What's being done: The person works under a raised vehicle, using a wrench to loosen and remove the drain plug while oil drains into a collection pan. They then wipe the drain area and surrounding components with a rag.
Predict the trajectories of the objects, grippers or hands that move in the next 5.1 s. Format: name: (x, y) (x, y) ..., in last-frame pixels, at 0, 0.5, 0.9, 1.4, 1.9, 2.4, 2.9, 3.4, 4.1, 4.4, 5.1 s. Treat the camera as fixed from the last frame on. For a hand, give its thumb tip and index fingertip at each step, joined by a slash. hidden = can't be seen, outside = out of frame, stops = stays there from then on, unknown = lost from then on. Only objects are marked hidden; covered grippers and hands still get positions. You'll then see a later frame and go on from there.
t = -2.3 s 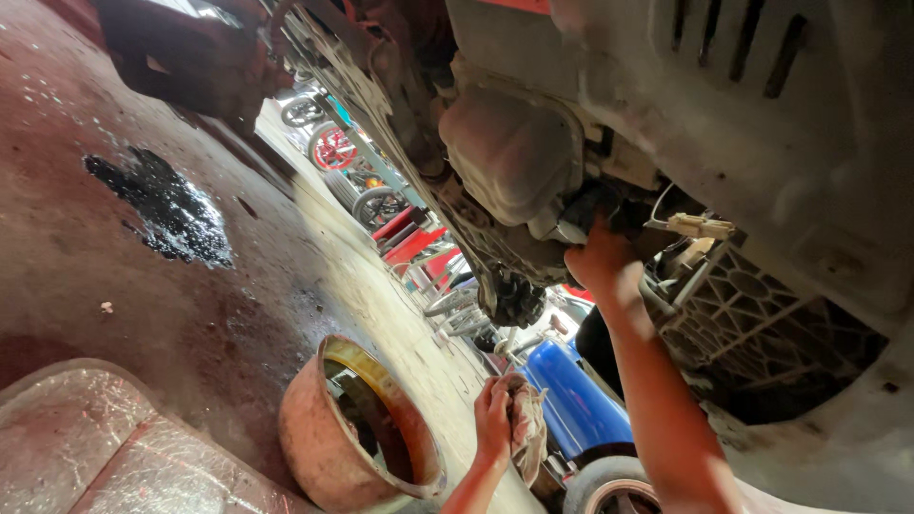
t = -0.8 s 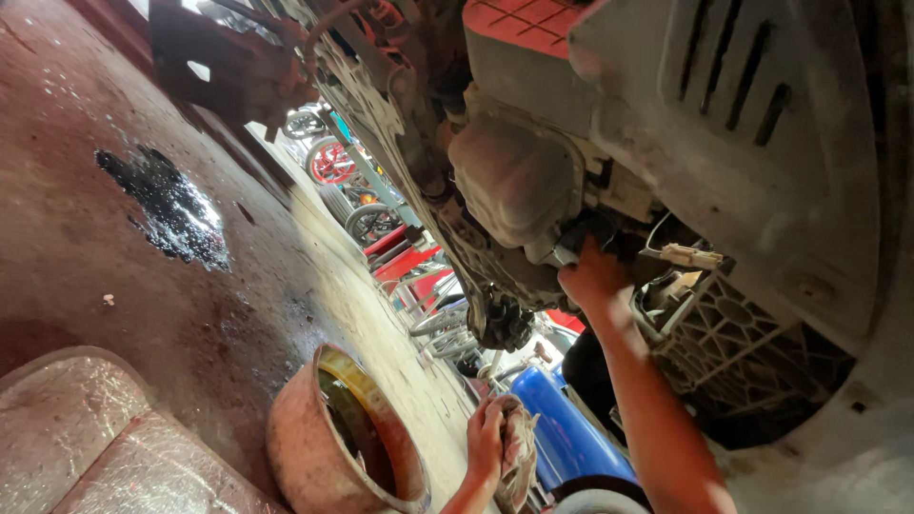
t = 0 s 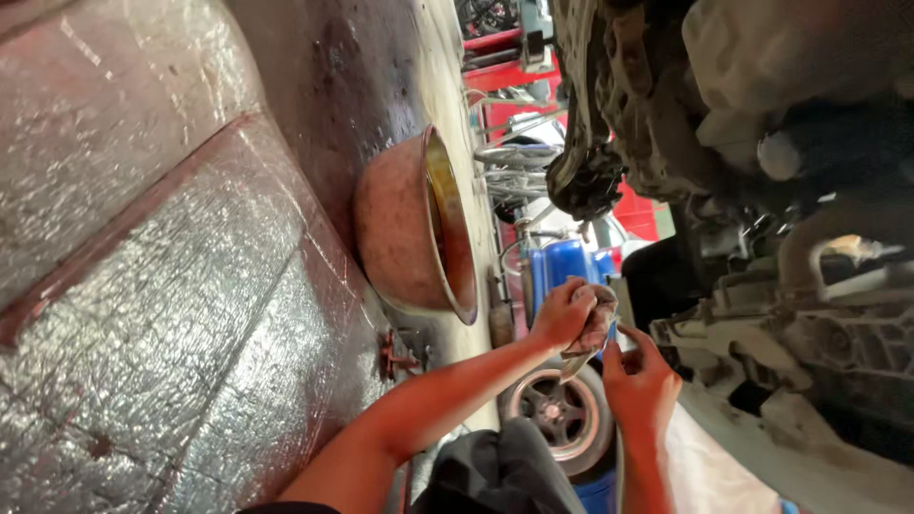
stained pinkish rag: (594, 323) (592, 330) (591, 321) (590, 320) (590, 322) (591, 321) (619, 323) (638, 335) (646, 388) (623, 381) (617, 407)
left hand: (600, 276)/(602, 280) (615, 269)/(624, 288) (611, 264)/(617, 280) (608, 264)/(616, 280) (608, 268)/(611, 281) (606, 274)/(612, 285) (623, 296)/(617, 280) (659, 313)/(685, 292) (675, 333)/(686, 321) (654, 311)/(663, 301) (637, 320)/(625, 322)
right hand: (611, 342)/(625, 326) (805, 184)/(781, 185) (812, 146)/(783, 150) (804, 136)/(782, 158) (812, 140)/(774, 165) (801, 143)/(768, 166) (686, 291)/(678, 299) (649, 350)/(656, 323) (655, 416)/(639, 423) (644, 417)/(627, 416) (737, 444)/(705, 411)

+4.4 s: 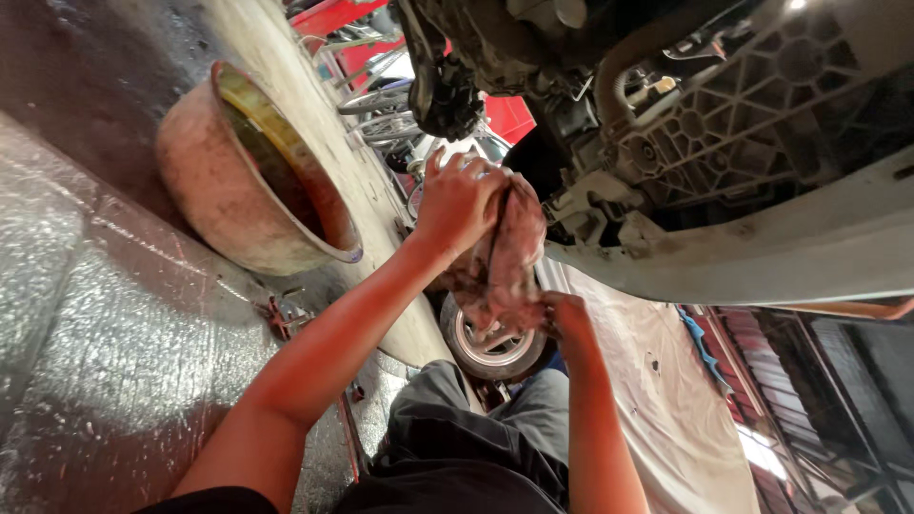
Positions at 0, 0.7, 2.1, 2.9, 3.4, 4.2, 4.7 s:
stained pinkish rag: (508, 260) (509, 284) (589, 237) (455, 260) (562, 234) (430, 151) (493, 131)
left hand: (506, 182)/(511, 171) (498, 198)/(492, 206) (565, 192)/(560, 165) (589, 181)/(580, 183) (636, 255)/(633, 242) (492, 171)/(479, 93) (490, 106)/(466, 96)
right hand: (539, 287)/(527, 292) (608, 275)/(579, 260) (544, 266)/(615, 261) (506, 350)/(508, 345) (569, 284)/(575, 268) (561, 146)/(546, 133) (576, 103)/(565, 95)

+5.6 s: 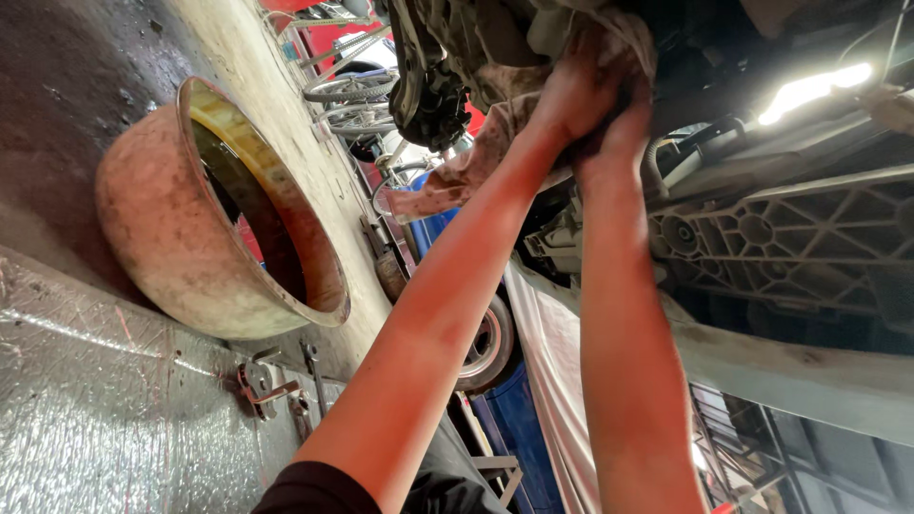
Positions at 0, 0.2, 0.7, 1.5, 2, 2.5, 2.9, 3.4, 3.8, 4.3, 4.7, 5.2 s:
stained pinkish rag: (536, 103) (534, 97) (615, 82) (632, 45) (626, 47) (639, 52) (636, 40) (643, 39) (637, 39) (645, 40) (640, 25) (643, 26)
left hand: (665, 25)/outside (650, 25)/outside (650, 6)/outside outside/(599, 17) (679, 14)/outside (624, 11)/(576, 14) (649, 15)/outside (612, 17)/(578, 9) (642, 43)/outside (625, 24)/(594, 12) outside (657, 19)/outside
right hand: (645, 65)/(605, 40) (640, 70)/(599, 48) (614, 113)/(623, 103) (631, 70)/(627, 42) (646, 78)/(634, 42) (629, 97)/(651, 63) (644, 87)/(660, 55) (648, 89)/(657, 55) (656, 91)/(660, 55) (648, 102)/(640, 63) (672, 50)/(643, 11) (667, 81)/(639, 38)

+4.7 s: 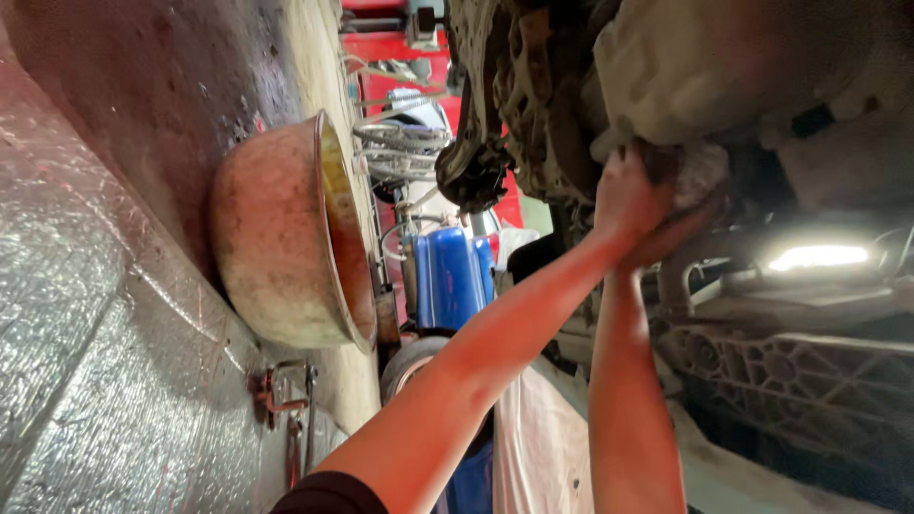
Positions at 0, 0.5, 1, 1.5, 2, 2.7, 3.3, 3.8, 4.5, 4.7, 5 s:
left hand: (698, 153)/(667, 136) (714, 173)/(681, 116) (685, 169)/(665, 143) (674, 209)/(728, 147) (703, 228)/(703, 148) (724, 178)/(665, 144) (717, 162)/(643, 157) (697, 162)/(696, 144) (710, 192)/(690, 133) (709, 163)/(671, 154) (713, 133)/(696, 145)
right hand: (715, 196)/(695, 159) (707, 220)/(688, 179) (676, 179)/(681, 172) (693, 185)/(689, 175) (704, 225)/(689, 196) (689, 228)/(700, 203) (708, 180)/(679, 147) (706, 177)/(680, 157) (691, 222)/(677, 207) (694, 211)/(678, 201) (676, 210)/(657, 190)

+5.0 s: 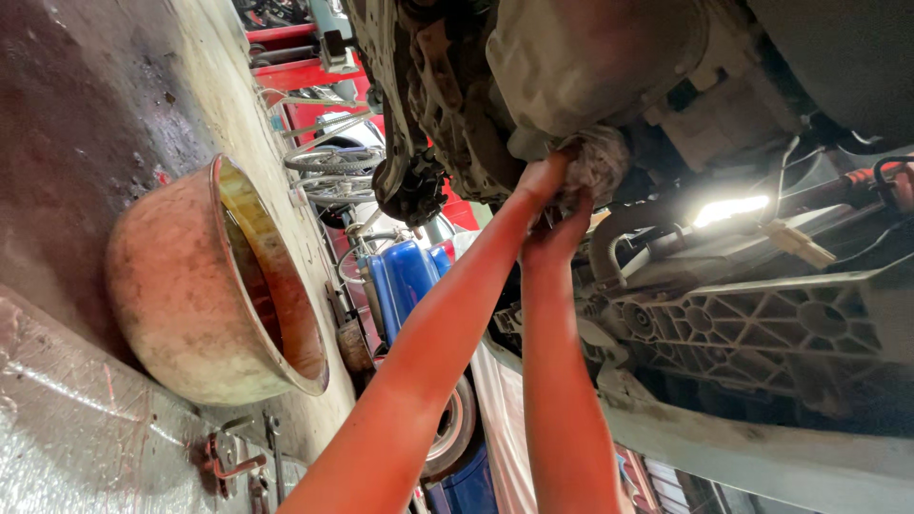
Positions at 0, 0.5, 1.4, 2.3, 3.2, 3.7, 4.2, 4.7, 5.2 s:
left hand: (598, 117)/(591, 130) (569, 124)/(530, 126) (615, 159)/(582, 119) (636, 120)/(610, 141) (609, 181)/(611, 118) (591, 147)/(577, 150) (576, 142)/(568, 110) (611, 191)/(584, 134) (605, 155)/(577, 135)
right hand: (590, 191)/(571, 176) (586, 171)/(571, 158) (602, 158)/(592, 151) (588, 160)/(569, 154) (607, 178)/(593, 165) (585, 171)/(571, 152) (584, 167)/(568, 155) (609, 191)/(586, 175) (576, 208)/(608, 196)

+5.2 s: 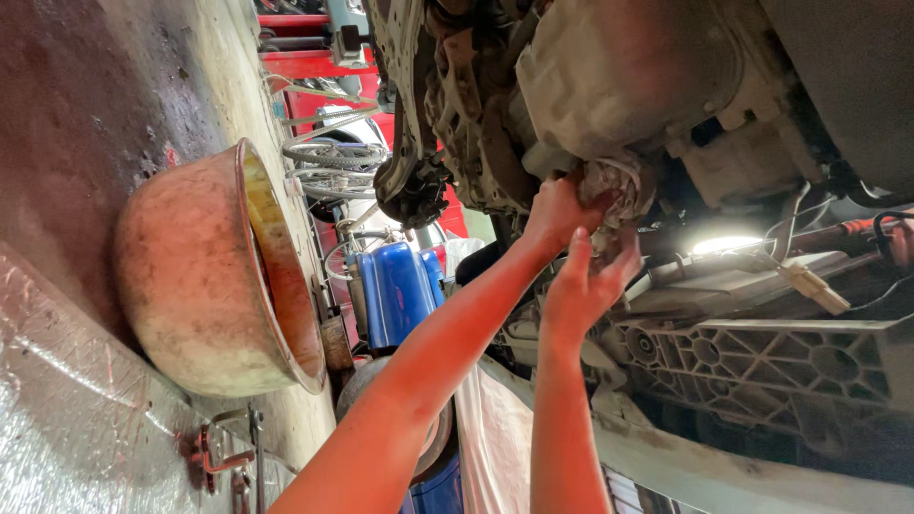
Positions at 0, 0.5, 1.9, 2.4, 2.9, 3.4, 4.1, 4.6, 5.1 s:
stained pinkish rag: (614, 190) (623, 174) (620, 190) (623, 199) (593, 204) (598, 204) (609, 185) stops
left hand: (623, 184)/(595, 161) (609, 143)/(609, 171) (599, 177)/(583, 155) (604, 219)/(609, 180) (597, 214)/(600, 181) (624, 170)/(612, 158) (604, 225)/(623, 163) (620, 175)/(592, 161) (607, 147)/(620, 167)
right hand: (591, 233)/(621, 225) (622, 167)/(620, 156) (617, 184)/(597, 174) (608, 230)/(592, 201) (626, 232)/(607, 206) (622, 208)/(596, 186) (621, 184)/(608, 170) (633, 196)/(623, 172) (629, 169)/(613, 148)

